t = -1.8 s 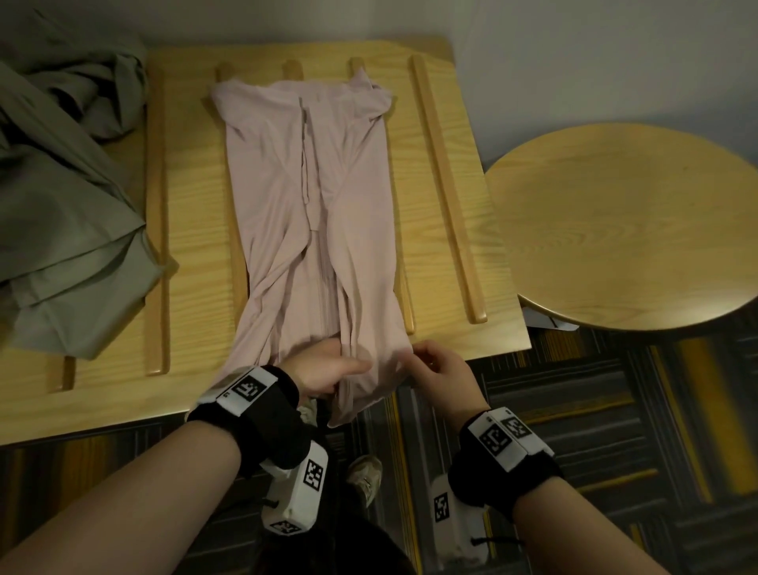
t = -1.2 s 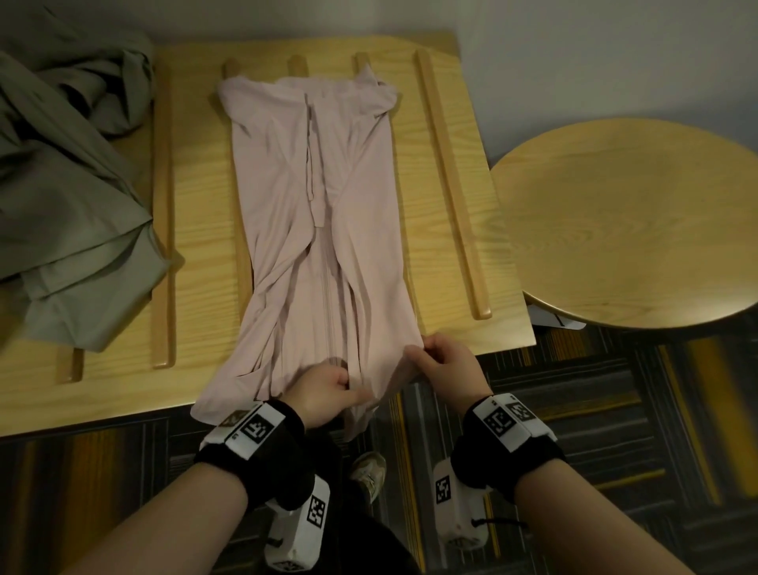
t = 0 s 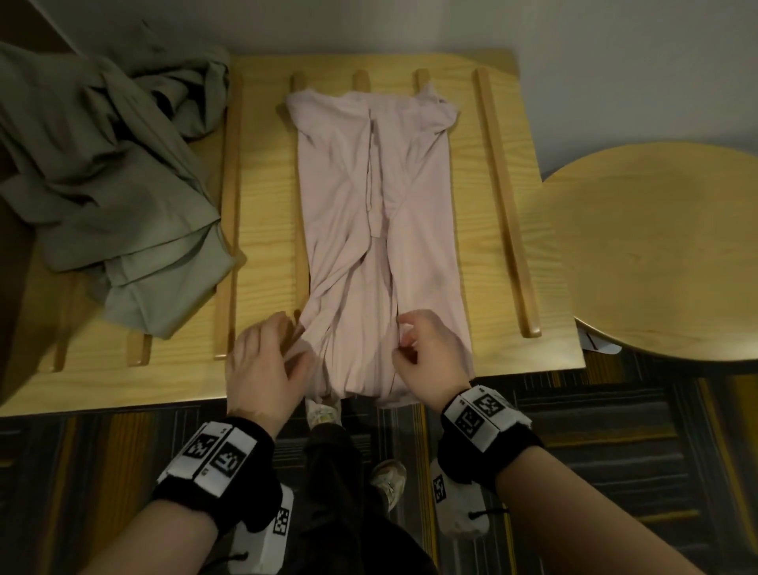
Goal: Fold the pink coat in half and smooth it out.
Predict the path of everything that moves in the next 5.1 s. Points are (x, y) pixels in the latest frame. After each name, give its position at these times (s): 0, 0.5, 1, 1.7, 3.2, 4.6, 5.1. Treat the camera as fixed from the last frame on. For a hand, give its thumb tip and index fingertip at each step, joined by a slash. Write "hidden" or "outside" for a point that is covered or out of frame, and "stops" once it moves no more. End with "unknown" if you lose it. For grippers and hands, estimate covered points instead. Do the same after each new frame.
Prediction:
pink coat: (377, 243) (376, 244) (377, 245) (381, 247) (381, 233) (371, 159) (362, 137)
left hand: (304, 358)/(283, 321) (353, 381)/(351, 338) (390, 410)/(369, 336) (346, 335)/(348, 300) (312, 134)/(294, 129) (326, 5)/outside (327, 41)/(313, 22)
right hand: (395, 348)/(395, 318) (386, 341)/(368, 300) (363, 334)/(374, 331) (378, 334)/(391, 340) (426, 129)/(442, 125) (401, 20)/(410, 23) (407, 54)/(414, 24)

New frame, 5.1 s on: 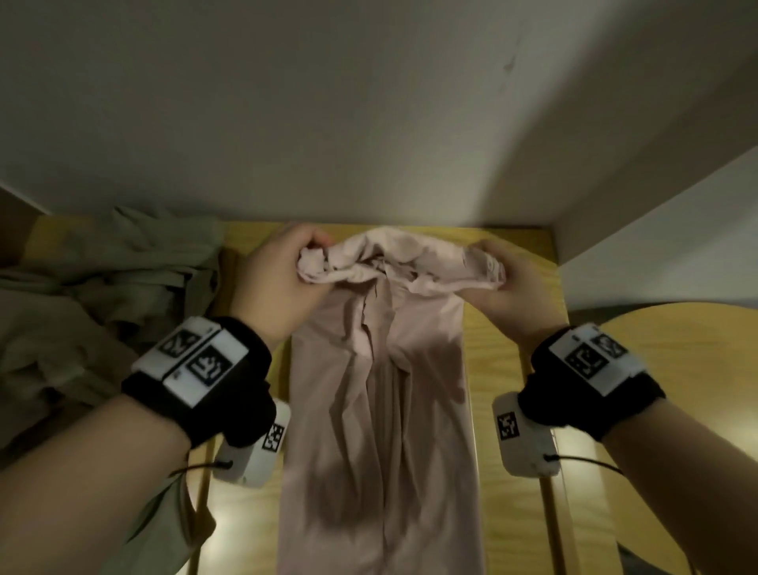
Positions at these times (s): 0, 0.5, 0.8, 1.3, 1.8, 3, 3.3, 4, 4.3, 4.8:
pink coat: (383, 415) (382, 445) (383, 463) (383, 478) (381, 463) (381, 415) (376, 425) (375, 422) (375, 423) (378, 438)
left hand: (346, 273)/(331, 257) (314, 443)/(329, 420) (307, 437)/(310, 408) (297, 438)/(296, 432) (324, 318)/(305, 268) (318, 345)/(309, 322) (296, 453)/(310, 423) outside/(375, 523) (342, 560)/(354, 529) (301, 456)/(298, 456)
right hand: (444, 289)/(458, 273) (448, 418)/(438, 397) (443, 430)/(448, 403) (446, 430)/(451, 431) (458, 333)/(467, 285) (481, 329)/(497, 314) (471, 426)/(462, 414) (392, 570)/(383, 489) (432, 514)/(396, 475) (421, 490)/(415, 486)

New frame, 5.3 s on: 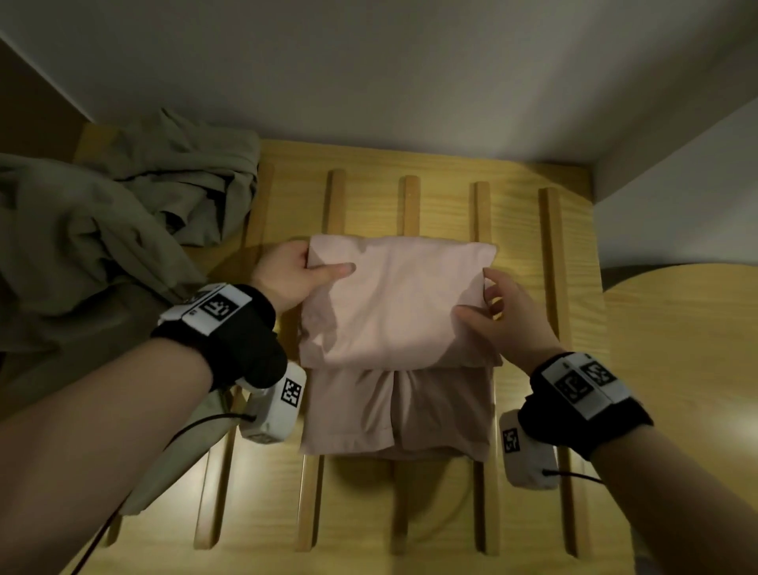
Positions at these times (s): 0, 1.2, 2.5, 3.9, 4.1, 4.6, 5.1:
pink coat: (399, 344) (406, 311) (401, 401) (456, 363) (490, 312) (552, 230) (546, 227)
left hand: (350, 263)/(338, 257) (366, 247)/(346, 239) (409, 405)/(405, 346) (442, 366)/(428, 299) (470, 312)/(457, 256) (548, 219)/(517, 180) (539, 221)/(510, 199)
right hand: (457, 310)/(477, 271) (489, 267)/(498, 257) (420, 413)/(437, 353) (482, 396)/(524, 337) (518, 333)/(566, 274) (608, 257)/(573, 261) (592, 285)/(609, 257)

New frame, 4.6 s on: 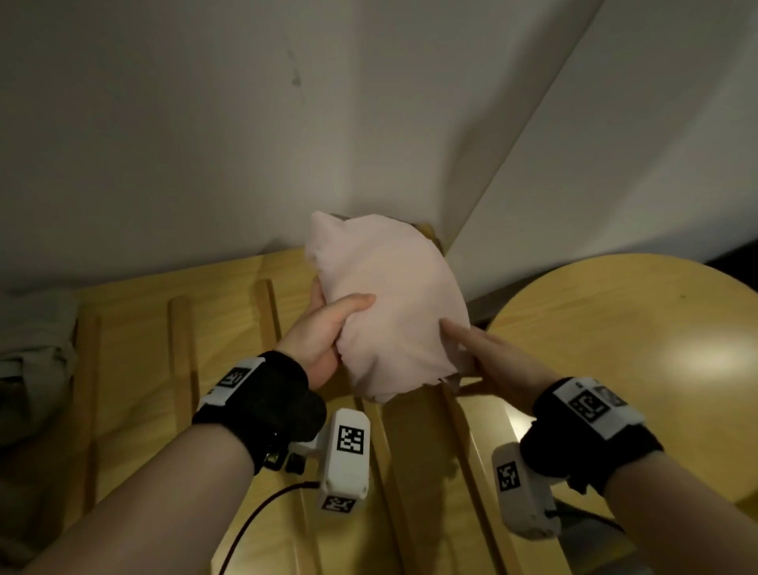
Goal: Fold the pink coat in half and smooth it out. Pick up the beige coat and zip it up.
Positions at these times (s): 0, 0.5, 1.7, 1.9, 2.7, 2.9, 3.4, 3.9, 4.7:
pink coat: (393, 305) (400, 293) (397, 284) (396, 286) (402, 298) stops
beige zip-up coat: (30, 379) (30, 379) (30, 379) (30, 379) (30, 379) (30, 379) outside outside hidden
left hand: (377, 302)/(350, 263) (389, 291)/(362, 274) (426, 354)/(442, 344) (429, 359)/(442, 346) (180, 479)/(183, 421) outside outside unknown
right hand: (438, 327)/(428, 323) (456, 338)/(465, 303) (471, 335)/(476, 333) (457, 348)/(462, 329) (343, 444)/(322, 388) (272, 456)/(252, 418) (141, 541)/(118, 525) outside unknown

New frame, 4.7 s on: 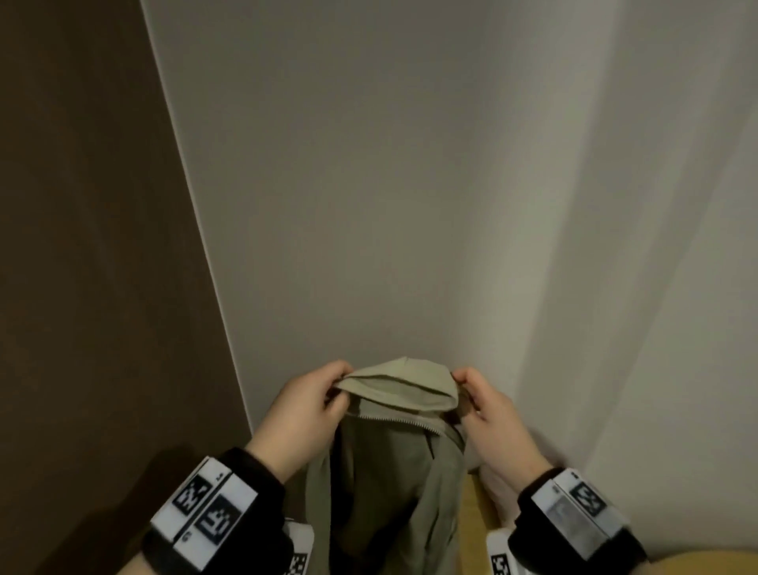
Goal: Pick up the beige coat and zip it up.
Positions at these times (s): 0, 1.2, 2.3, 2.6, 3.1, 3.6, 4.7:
beige zip-up coat: (391, 474) (476, 525) outside (428, 574) (443, 541) (442, 564) (450, 574)
left hand: (352, 387)/(364, 385) (484, 479)/(465, 434) (428, 413)/(422, 421) (342, 501)/(348, 496) (374, 524)/(354, 502) outside (373, 435)/(380, 444)
right hand: (448, 394)/(441, 390) (617, 373)/(605, 344) (428, 491)/(439, 475) (472, 414)/(485, 428) (546, 343)/(547, 335) (569, 377)/(572, 373) (512, 456)/(517, 456)

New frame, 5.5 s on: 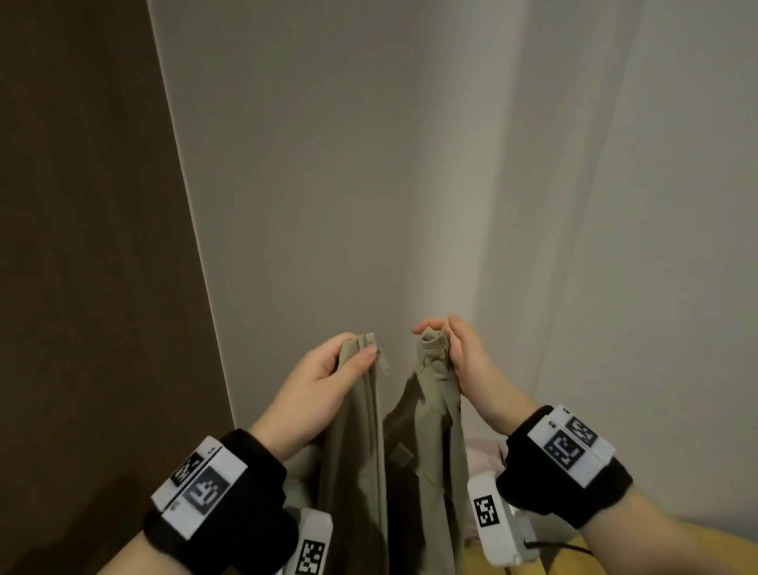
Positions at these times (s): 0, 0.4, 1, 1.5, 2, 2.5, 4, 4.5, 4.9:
beige zip-up coat: (391, 474) (394, 478) (389, 472) (383, 467) (381, 464) (379, 461) (378, 439) (379, 443) (369, 482)
left hand: (374, 347)/(377, 363) (363, 345)/(370, 368) (375, 345)/(396, 362) (360, 339)/(374, 356) (363, 341)/(374, 358) (378, 353)/(381, 374) (370, 393)/(360, 417) (334, 378)/(326, 399) (369, 372)/(358, 391)
right hand: (440, 312)/(412, 336) (410, 348)/(420, 362) (398, 325)/(406, 358) (390, 358)/(386, 361) (378, 347)/(381, 356) (382, 343)/(385, 353) (408, 293)/(416, 312) (482, 313)/(486, 333) (374, 387)/(370, 376)

